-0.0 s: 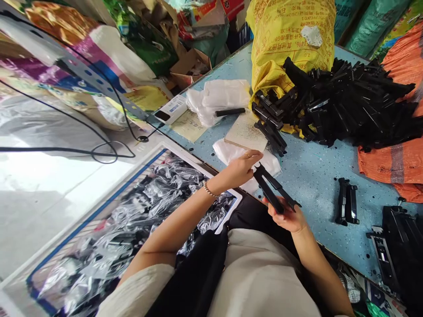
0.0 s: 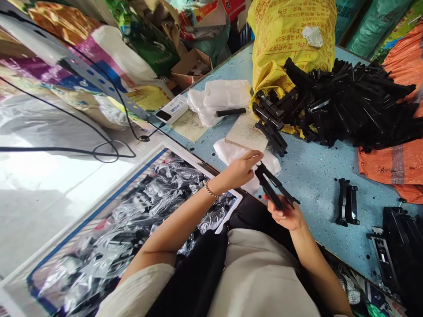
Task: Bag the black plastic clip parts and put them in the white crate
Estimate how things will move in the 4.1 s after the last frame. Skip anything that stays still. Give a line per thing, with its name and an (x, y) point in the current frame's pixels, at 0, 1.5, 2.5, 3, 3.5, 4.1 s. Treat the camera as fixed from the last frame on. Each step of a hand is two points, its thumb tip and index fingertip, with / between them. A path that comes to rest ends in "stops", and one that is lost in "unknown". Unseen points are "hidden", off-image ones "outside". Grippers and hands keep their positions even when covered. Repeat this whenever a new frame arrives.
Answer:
left hand: (249, 169)/(266, 157) (130, 219)/(110, 231) (100, 273)/(84, 280) (94, 277)/(91, 283) unknown
right hand: (278, 195)/(265, 198) (253, 190)/(262, 184) unknown

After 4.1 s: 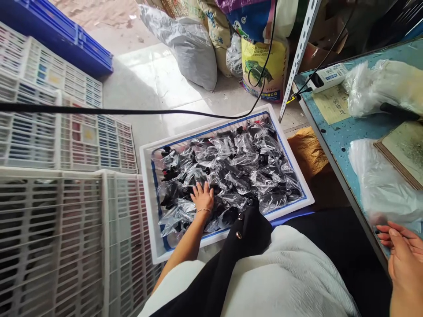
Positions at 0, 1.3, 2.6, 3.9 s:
right hand: (386, 228)/(389, 223) (385, 230)/(386, 223) (385, 231)/(387, 223) (391, 236)/(386, 229)

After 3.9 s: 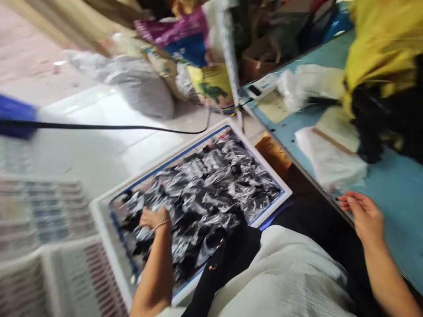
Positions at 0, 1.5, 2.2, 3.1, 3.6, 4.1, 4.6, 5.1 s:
pair of black plastic clips: hidden (388, 186) (370, 188) hidden hidden hidden hidden hidden
clear plastic bag: (329, 161) (352, 173) (371, 181) hidden hidden hidden hidden hidden
right hand: (347, 199)/(346, 195) (395, 196)/(371, 193) (376, 195)/(353, 193) (354, 194)/(350, 189) (356, 194)/(353, 189) (399, 175)/(387, 172) (395, 185)/(397, 180) outside

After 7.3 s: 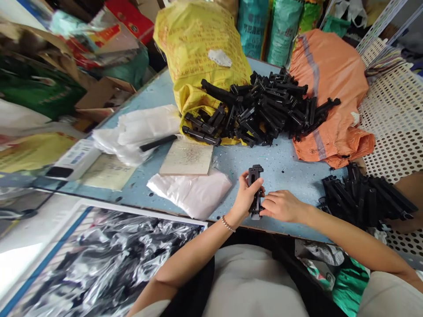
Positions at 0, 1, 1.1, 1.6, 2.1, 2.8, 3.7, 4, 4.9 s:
black plastic clip: (256, 190) (280, 209) stops
black plastic clip: hidden (264, 173) (268, 174) (255, 180) (264, 197) (266, 203) stops
black plastic clip: hidden hidden hidden hidden hidden (257, 178) (257, 199) stops
black plastic clip: hidden hidden hidden hidden hidden hidden (293, 179) (276, 188) (248, 184)
left hand: (263, 177)/(255, 176) (269, 183)/(259, 158) (269, 183)/(258, 157) (258, 169)/(258, 167) (260, 191)/(261, 181) (262, 176)/(253, 161) (257, 189)/(255, 176) (282, 193)/(279, 179) (252, 175)/(251, 176)
right hand: (262, 208)/(269, 204) (271, 164)/(272, 167) (274, 158)/(271, 172) (253, 210)/(266, 202) (275, 129)/(279, 126) (264, 167)/(267, 167) (292, 188)/(292, 176) (288, 182)/(285, 186) (256, 212)/(258, 208)

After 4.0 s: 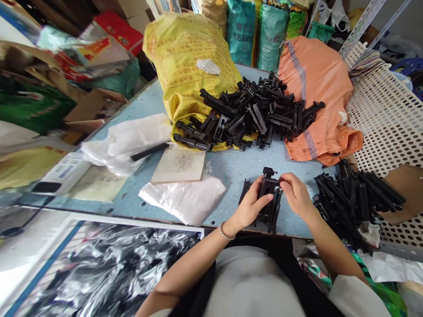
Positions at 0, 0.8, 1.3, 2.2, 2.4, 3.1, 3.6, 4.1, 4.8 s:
black plastic clip: (266, 189) (238, 187) (230, 195) hidden hidden (242, 199) hidden hidden hidden
black plastic clip: hidden hidden hidden (248, 191) (246, 189) (228, 199) (239, 219) (213, 188) (213, 212)
left hand: (272, 193)/(270, 180) (241, 178)/(242, 179) (232, 184)/(230, 182) (251, 180)/(257, 189) (249, 177)/(255, 183) (227, 188)/(227, 187) (221, 204)/(223, 207) (199, 195)/(199, 199) (183, 202)/(194, 185)
right hand: (277, 183)/(277, 187) (248, 214)/(250, 210) (253, 152)/(252, 145) (255, 172)/(259, 166) (253, 167)/(256, 165) (270, 189)/(273, 180) (251, 226)/(249, 211) (217, 201)/(210, 202) (225, 214)/(215, 229)

